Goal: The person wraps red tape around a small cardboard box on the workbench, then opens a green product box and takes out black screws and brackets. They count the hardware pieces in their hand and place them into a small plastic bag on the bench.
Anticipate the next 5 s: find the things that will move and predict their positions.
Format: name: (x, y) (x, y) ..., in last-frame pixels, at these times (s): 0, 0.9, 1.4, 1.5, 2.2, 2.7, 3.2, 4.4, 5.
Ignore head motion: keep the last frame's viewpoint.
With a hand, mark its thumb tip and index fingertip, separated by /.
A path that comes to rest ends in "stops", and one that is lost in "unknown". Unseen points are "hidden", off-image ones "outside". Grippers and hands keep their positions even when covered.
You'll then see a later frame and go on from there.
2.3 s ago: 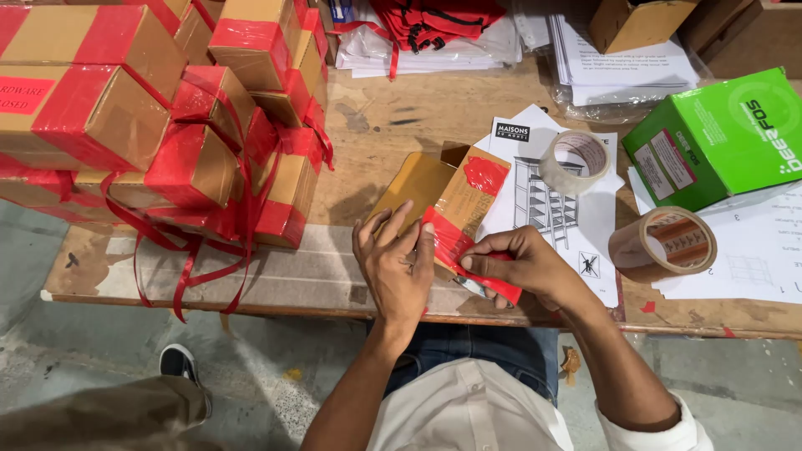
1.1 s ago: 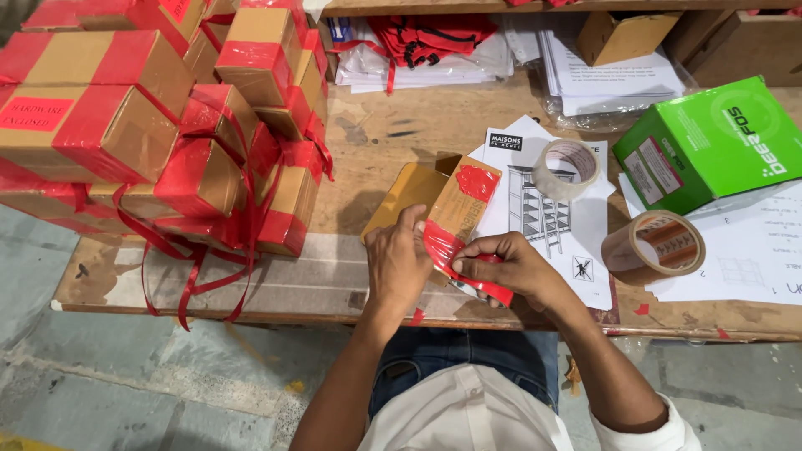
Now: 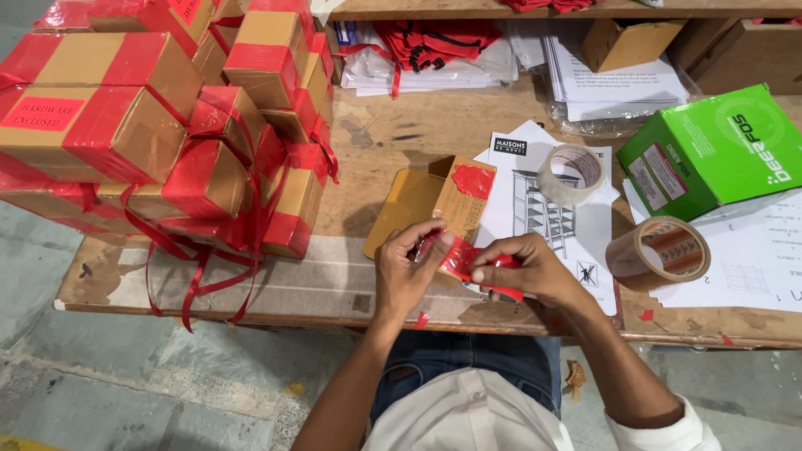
small cardboard box with red tape: (441, 218) (444, 213) (446, 212) (445, 216) (452, 225) (458, 218) (477, 256) (450, 247) (467, 241)
red tape roll: (497, 277) (508, 290) (502, 289) (496, 287) (507, 299) (514, 284) (459, 275) (472, 290) (512, 301)
left hand: (450, 239)/(442, 224) (404, 234)/(399, 221) (393, 240)/(389, 227) (391, 239)/(388, 227) (393, 235)/(406, 223) (394, 272)/(403, 228) (458, 302)/(421, 254) (440, 310)/(431, 265) (452, 302)/(447, 267)
right hand: (478, 276)/(473, 272) (487, 297)/(480, 297) (486, 302)/(484, 294) (481, 300)/(475, 282) (485, 310)/(490, 205) (489, 296)/(498, 183) (427, 268)/(413, 201) (428, 290)/(430, 263) (470, 289)/(478, 275)

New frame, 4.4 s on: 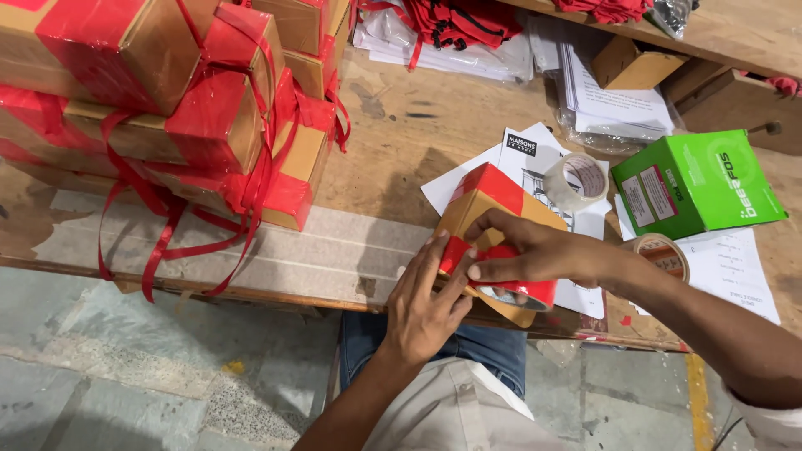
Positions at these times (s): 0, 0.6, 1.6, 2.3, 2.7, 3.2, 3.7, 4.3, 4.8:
small cardboard box with red tape: (495, 232) (506, 228) (532, 242) (529, 244) (504, 233) (522, 220) (524, 218) (534, 217) (528, 248)
red tape roll: (516, 279) (533, 294) (535, 314) (530, 321) (555, 349) (596, 275) (585, 252) stops
left hand: (464, 295)/(474, 248) (483, 289)/(490, 252) (513, 287)/(516, 267) (507, 282)/(514, 266) (475, 248)/(495, 203) (507, 248)/(492, 166) (509, 244)/(488, 164) (519, 263)/(453, 208) (554, 336)/(530, 237)
right hand: (475, 274)/(467, 245) (502, 277)/(503, 263) (525, 286)/(512, 292) (521, 292)/(516, 299) (557, 379)/(549, 357) (592, 291)/(588, 264) (565, 267)/(574, 220) (511, 294)/(502, 287) (512, 318)/(519, 276)

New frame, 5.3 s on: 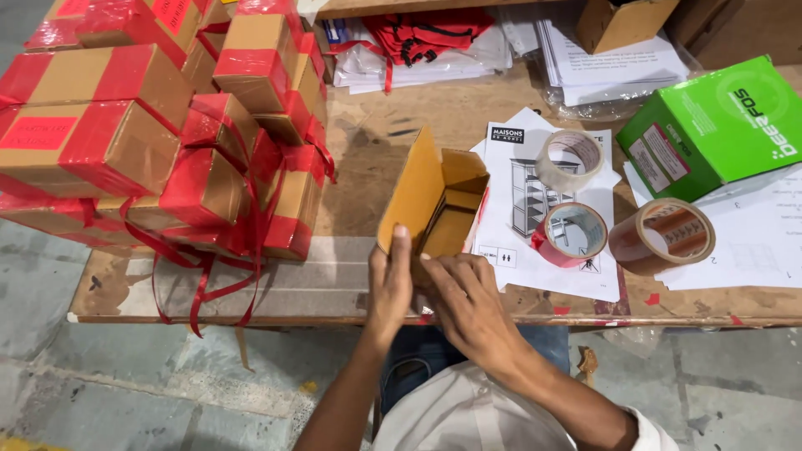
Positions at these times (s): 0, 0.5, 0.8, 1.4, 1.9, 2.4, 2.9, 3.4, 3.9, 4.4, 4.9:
small cardboard box with red tape: (439, 210) (449, 211) (446, 215) (449, 214) (445, 214) (448, 216) (444, 215) (437, 222) (448, 216) stops
left hand: (403, 234)/(413, 220) (396, 231)/(389, 191) (394, 234)/(392, 190) (395, 233)/(393, 185) (393, 230)/(400, 191) (399, 233)/(400, 242) (389, 231)/(407, 229) (385, 232)/(398, 216) (468, 256)/(482, 232) (457, 257)/(462, 258) (454, 245)/(455, 244)
right hand: (437, 300)/(427, 255) (431, 293)/(437, 255) (459, 242)/(436, 218) (462, 239)/(458, 232) (452, 243)/(449, 241) (450, 247)/(428, 231) (469, 236)/(468, 229) (466, 223)/(449, 210) (487, 247)/(476, 234) (485, 243)/(487, 228) (486, 242)/(490, 233)

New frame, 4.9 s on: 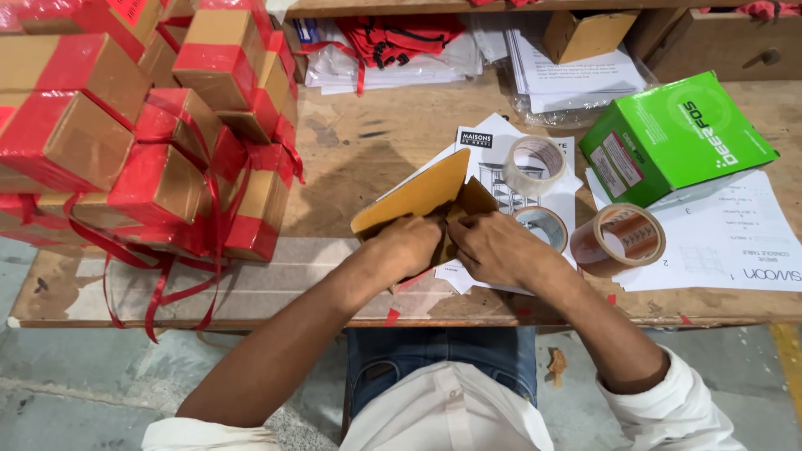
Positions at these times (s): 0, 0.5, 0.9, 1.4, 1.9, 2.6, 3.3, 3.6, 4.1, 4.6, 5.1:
small cardboard box with red tape: (426, 215) (433, 215) (436, 225) (430, 226) (426, 224) (425, 219) (408, 215) (386, 210) stops
green Deerfos product box: (673, 138) (673, 138) (673, 138) (673, 138) (673, 138) (673, 138) (673, 138) (673, 138) (673, 138) (673, 138) (666, 170)
left hand: (429, 249)/(430, 248) (412, 248)/(420, 247) (411, 293)/(410, 278) (404, 293)/(414, 280) (394, 299)/(405, 284) (399, 294)/(410, 278) (393, 291)/(400, 272) (377, 277)/(367, 253) (381, 280)/(369, 264) (404, 283)/(395, 278) (606, 242)/(611, 193)
right hand: (458, 248)/(462, 239) (457, 244)/(463, 234) (453, 251)/(451, 246) (444, 252)/(410, 243) (421, 270)/(420, 266) (418, 276)/(418, 260) (408, 269)/(416, 261) (471, 287)/(456, 248) (531, 321)/(529, 301) (741, 197)/(778, 174) (732, 178)/(748, 188)

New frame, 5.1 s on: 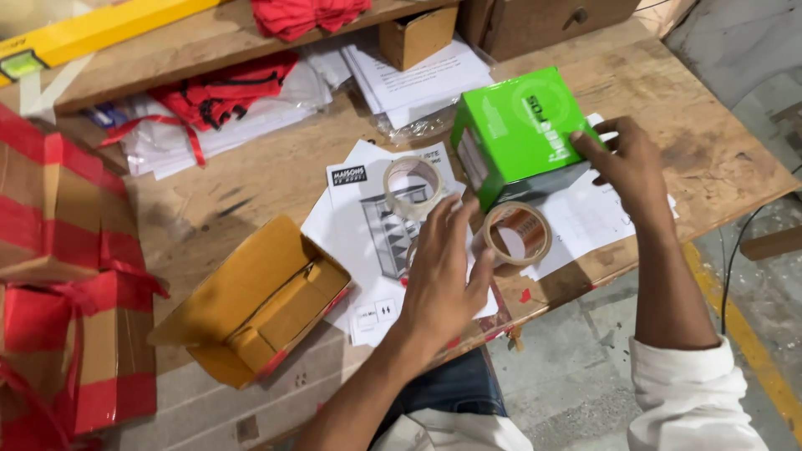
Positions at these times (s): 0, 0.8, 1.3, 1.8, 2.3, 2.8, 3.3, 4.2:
green Deerfos product box: (524, 135) (523, 122) (533, 123) (506, 128) stops
black screws and brackets: hidden hidden hidden (517, 126) (514, 126) (511, 127) (508, 128) (395, 236)
left hand: (487, 253)/(473, 205) (458, 137)/(476, 75) (468, 132)/(478, 82) (449, 84)/(411, 65) (493, 112)/(465, 77) (446, 214)/(453, 203) (388, 227)/(418, 209) (370, 230)/(406, 206)
right hand: (578, 135)/(595, 135) (545, 185)/(549, 165) (598, 130)/(612, 108) (543, 91)/(533, 73) (505, 181)/(495, 149) (506, 162)/(500, 149) (512, 127)/(508, 119) (423, 227)/(411, 222)

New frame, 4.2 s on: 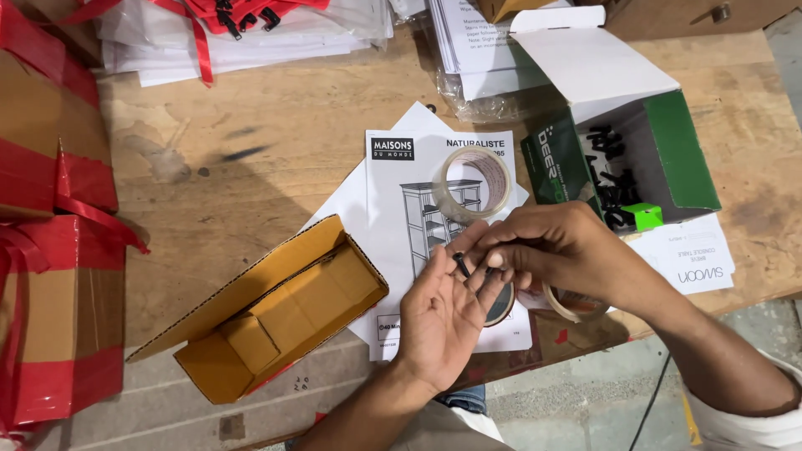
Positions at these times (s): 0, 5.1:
left hand: (434, 247)/(482, 226) outside

